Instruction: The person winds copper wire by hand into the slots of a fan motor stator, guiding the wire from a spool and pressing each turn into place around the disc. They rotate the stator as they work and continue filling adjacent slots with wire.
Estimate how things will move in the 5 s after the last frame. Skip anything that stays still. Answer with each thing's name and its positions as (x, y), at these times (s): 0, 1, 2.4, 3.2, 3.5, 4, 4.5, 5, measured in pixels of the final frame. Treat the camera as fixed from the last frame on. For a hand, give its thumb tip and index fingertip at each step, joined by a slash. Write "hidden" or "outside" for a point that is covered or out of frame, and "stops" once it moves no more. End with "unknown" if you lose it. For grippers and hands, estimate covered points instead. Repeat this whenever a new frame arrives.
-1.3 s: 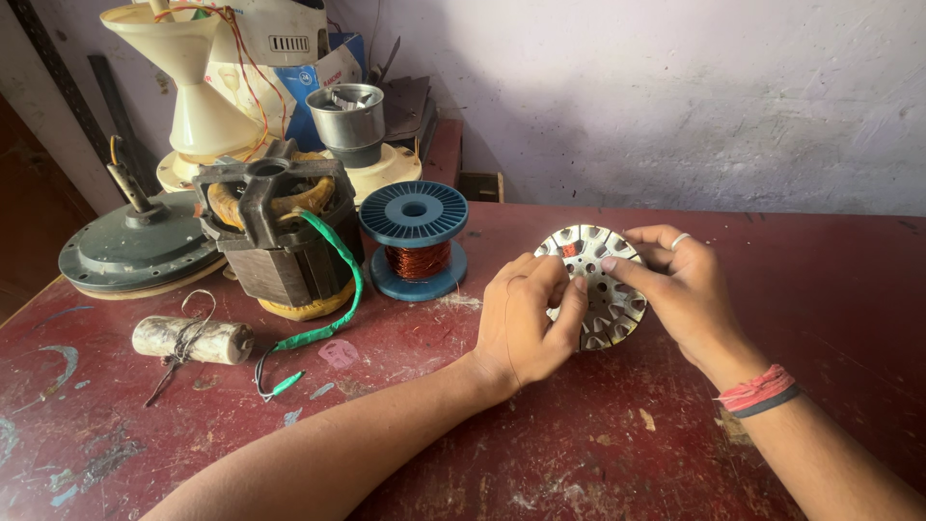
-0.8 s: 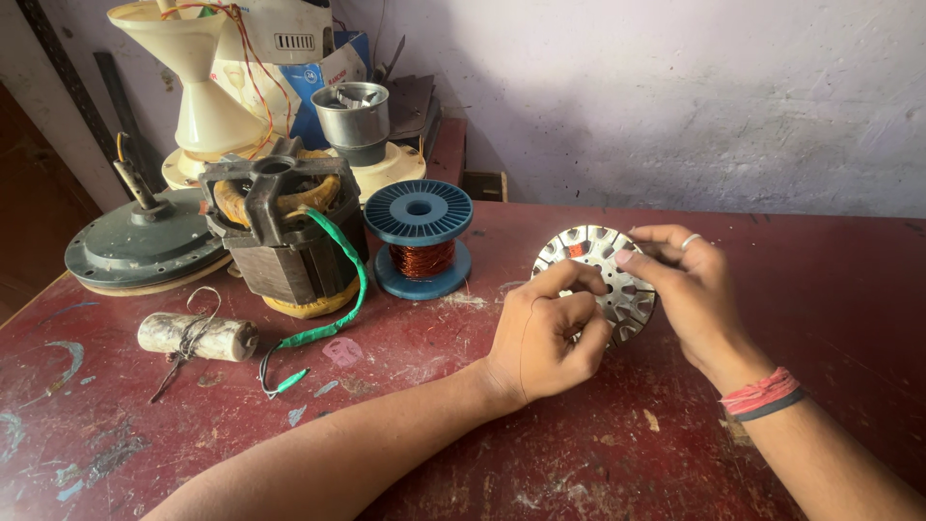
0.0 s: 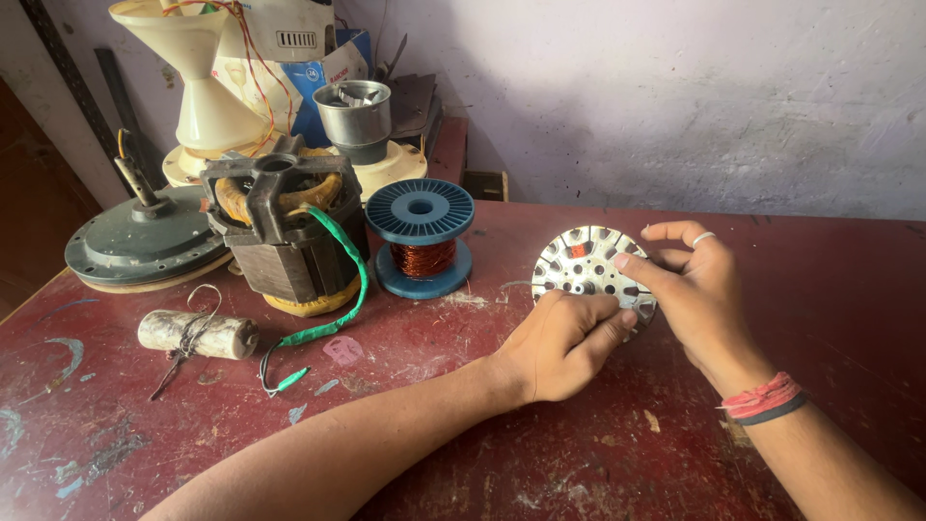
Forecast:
thin copper wire strand: (534, 355) (532, 370) hidden (558, 276) hidden hidden hidden hidden
left hand: (630, 318)/(606, 347) (628, 351)/(607, 354) (610, 404)/(601, 394) (570, 271)/(562, 199) (575, 274)/(584, 227) (585, 421)/(643, 406) (619, 428)/(629, 418) (593, 318)/(602, 248)
right hand: (625, 261)/(642, 234) (628, 256)/(652, 232) (604, 263)/(632, 239) (617, 269)/(608, 244) (606, 283)/(598, 264) (611, 278)/(609, 263) (609, 265)/(609, 255) (604, 274)/(602, 261)

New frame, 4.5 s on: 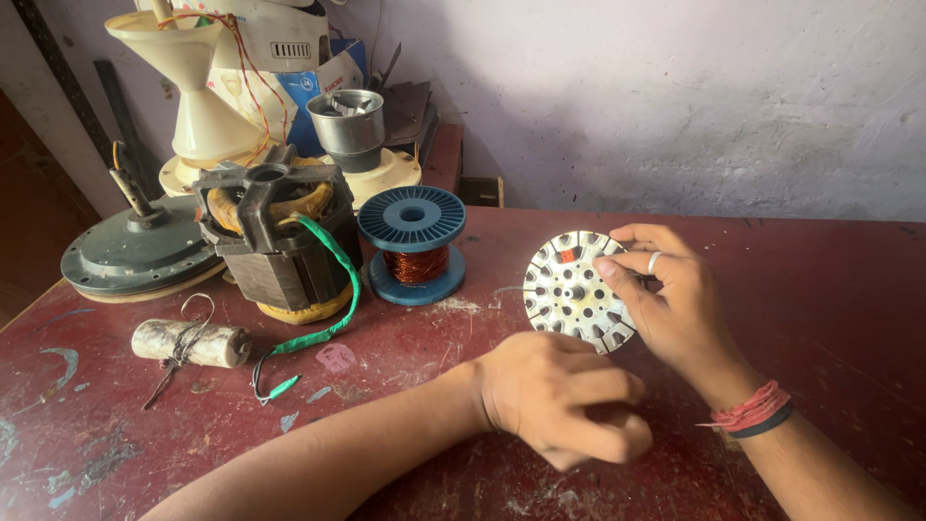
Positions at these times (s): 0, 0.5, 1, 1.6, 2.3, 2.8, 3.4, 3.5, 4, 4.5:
thin copper wire strand: hidden hidden hidden hidden (503, 370) (570, 338) (583, 368) hidden hidden hidden
left hand: (613, 433)/(622, 423) (587, 323)/(595, 253) (590, 307)/(602, 252) (576, 312)/(584, 245) (583, 318)/(601, 261) (579, 315)/(614, 269) (606, 315)/(587, 239) (600, 301)/(594, 248) (580, 278)/(591, 251) (565, 278)/(573, 278)
right hand: (602, 270)/(603, 260) (597, 279)/(595, 266) (513, 373)/(505, 376) (586, 293)/(572, 285) (601, 297)/(601, 289) (655, 247)/(652, 248) (648, 253)/(654, 249) (647, 257)/(647, 250) (648, 254)/(631, 246) (632, 261)/(617, 271)

